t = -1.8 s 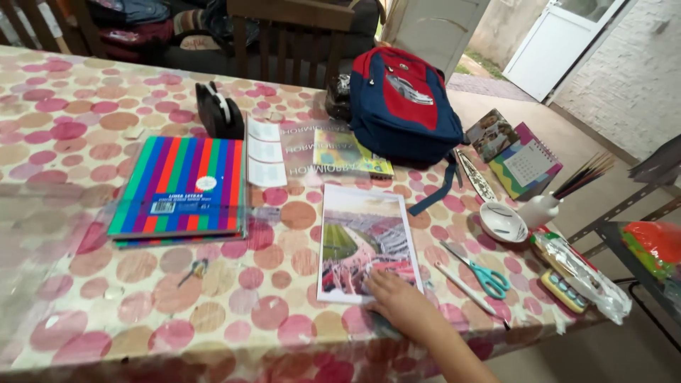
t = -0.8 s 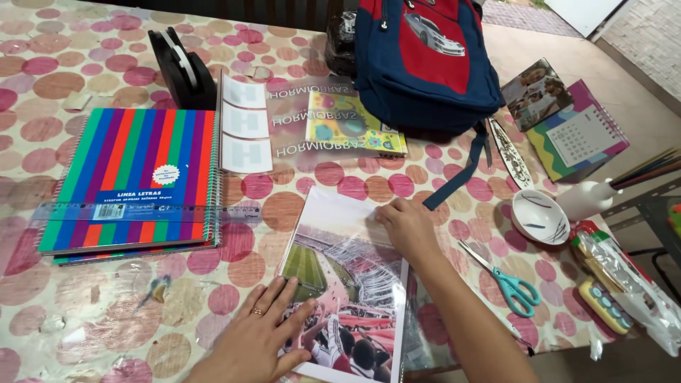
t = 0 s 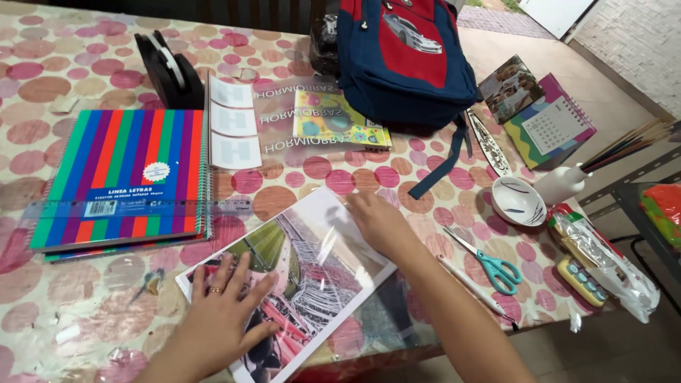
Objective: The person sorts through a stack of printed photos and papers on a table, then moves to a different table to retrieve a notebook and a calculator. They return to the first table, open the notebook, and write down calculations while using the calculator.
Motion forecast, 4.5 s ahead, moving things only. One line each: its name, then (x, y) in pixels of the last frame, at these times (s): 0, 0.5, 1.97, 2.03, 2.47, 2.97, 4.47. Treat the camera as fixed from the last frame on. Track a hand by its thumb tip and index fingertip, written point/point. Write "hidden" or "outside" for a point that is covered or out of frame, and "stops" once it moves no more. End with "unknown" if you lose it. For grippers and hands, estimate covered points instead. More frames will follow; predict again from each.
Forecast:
stack of printed photo sheets: (298, 282) (300, 283) (371, 235) (380, 226) (398, 222) (322, 283) (288, 299)
clear plastic sleeve: (300, 285) (280, 293) (170, 375) (159, 373) outside outside outside
left hand: (278, 317)/(275, 269) (270, 333)/(275, 279) (171, 313)/(174, 322) (144, 307)/(152, 311) outside unknown
right hand: (354, 211)/(346, 201) (363, 215)/(352, 216) (432, 236)/(438, 222) (435, 233)/(440, 220) (444, 231)/(448, 220) (393, 262)/(394, 246) (361, 376)/(354, 353)

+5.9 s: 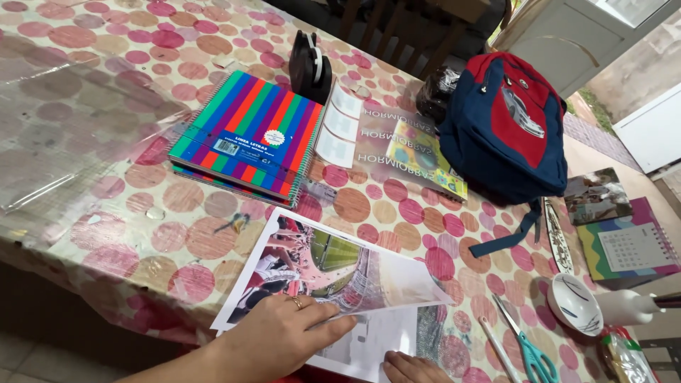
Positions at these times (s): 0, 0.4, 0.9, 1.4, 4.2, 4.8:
left hand: (325, 331)/(351, 320) (322, 329)/(348, 320) (323, 337)/(350, 329) (323, 352)/(354, 347) (321, 331)/(358, 316) (312, 302)/(337, 286)

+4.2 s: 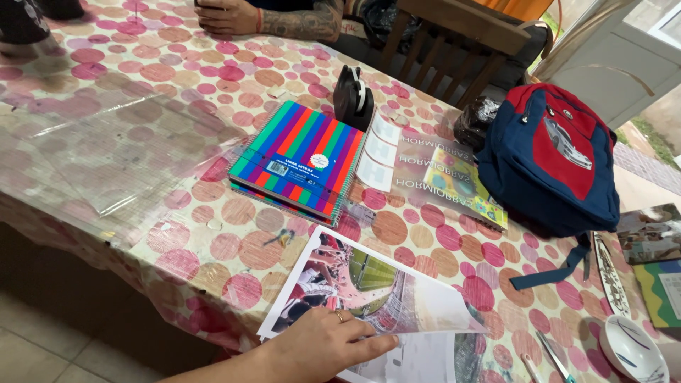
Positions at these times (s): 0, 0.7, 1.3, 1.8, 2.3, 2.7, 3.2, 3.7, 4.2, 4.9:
stack of printed photo sheets: (367, 300) (363, 309) (382, 313) (387, 305) (382, 308) (377, 307) (376, 307) (373, 307) (373, 306) (367, 306)
left hand: (358, 352)/(395, 340) (351, 321)/(376, 308) (363, 359)/(383, 352) (315, 262)/(331, 254) (358, 352)/(369, 349) (357, 293)/(364, 287) (369, 317)/(392, 320) (365, 350)/(367, 354) (360, 307)/(387, 312) outside/(359, 363)

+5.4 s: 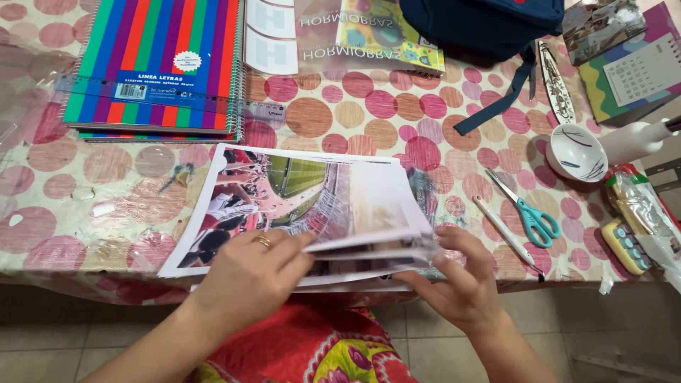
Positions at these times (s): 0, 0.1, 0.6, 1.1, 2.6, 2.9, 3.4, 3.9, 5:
left hand: (304, 255)/(305, 255) (303, 242)/(291, 252) (299, 252)/(315, 255) (302, 238)/(286, 249) (271, 212)/(272, 207) (301, 233)/(315, 233) (307, 254)/(307, 260) (285, 231)/(287, 233) (277, 225)/(281, 226)
right hand: (400, 275)/(434, 260) (400, 279)/(422, 263) (408, 274)/(396, 263) (391, 288)/(403, 274) (393, 290)/(388, 270) (409, 277)/(393, 267) (417, 267)/(443, 265) (388, 294)/(387, 276) (386, 293)/(387, 269)

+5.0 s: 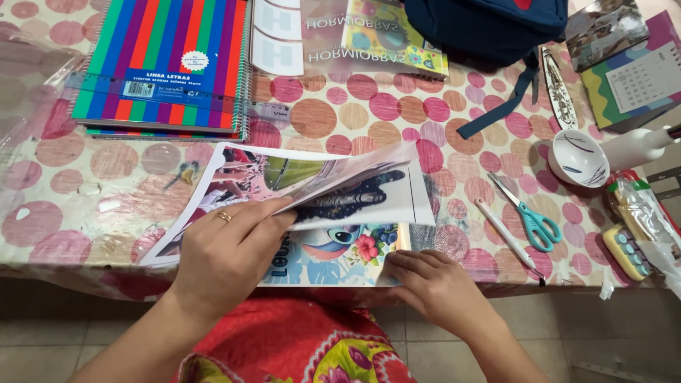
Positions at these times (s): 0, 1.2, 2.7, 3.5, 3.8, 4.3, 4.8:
left hand: (284, 220)/(288, 221) (309, 240)/(310, 239) (291, 223)/(310, 229) (311, 236)/(315, 225) (298, 211)/(290, 224) (286, 213)/(321, 217) (306, 224)/(308, 228)
right hand: (389, 291)/(389, 267) (412, 278)/(402, 273) (394, 291)/(384, 270) (404, 276)/(426, 263) (392, 291)/(393, 269) (396, 287)/(392, 269) (413, 267)/(396, 266)

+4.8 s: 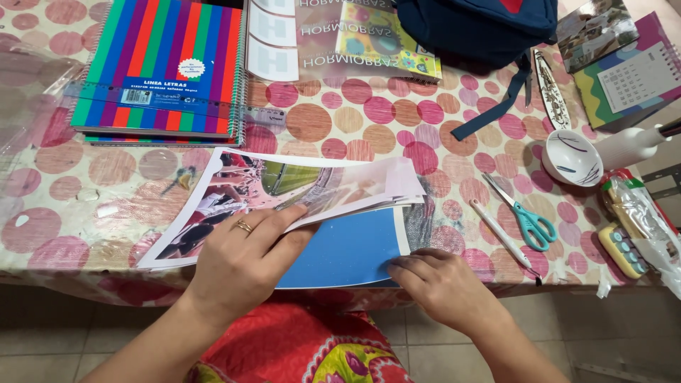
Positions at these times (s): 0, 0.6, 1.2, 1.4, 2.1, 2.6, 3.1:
stack of printed photo sheets: (296, 211) (297, 209) (297, 211) (298, 212) (297, 209) (299, 199) (308, 232)
left hand: (301, 229)/(303, 233) (309, 235)/(307, 234) (313, 238)/(299, 227) (290, 217)/(283, 224) (332, 256)/(311, 245) (302, 242)/(317, 232) (312, 310)/(320, 271)
right hand: (409, 270)/(392, 269) (409, 265)/(397, 266) (405, 268)/(416, 256) (388, 292)/(388, 269) (408, 249)/(406, 248) (451, 193)/(449, 181) (389, 229)/(398, 205)

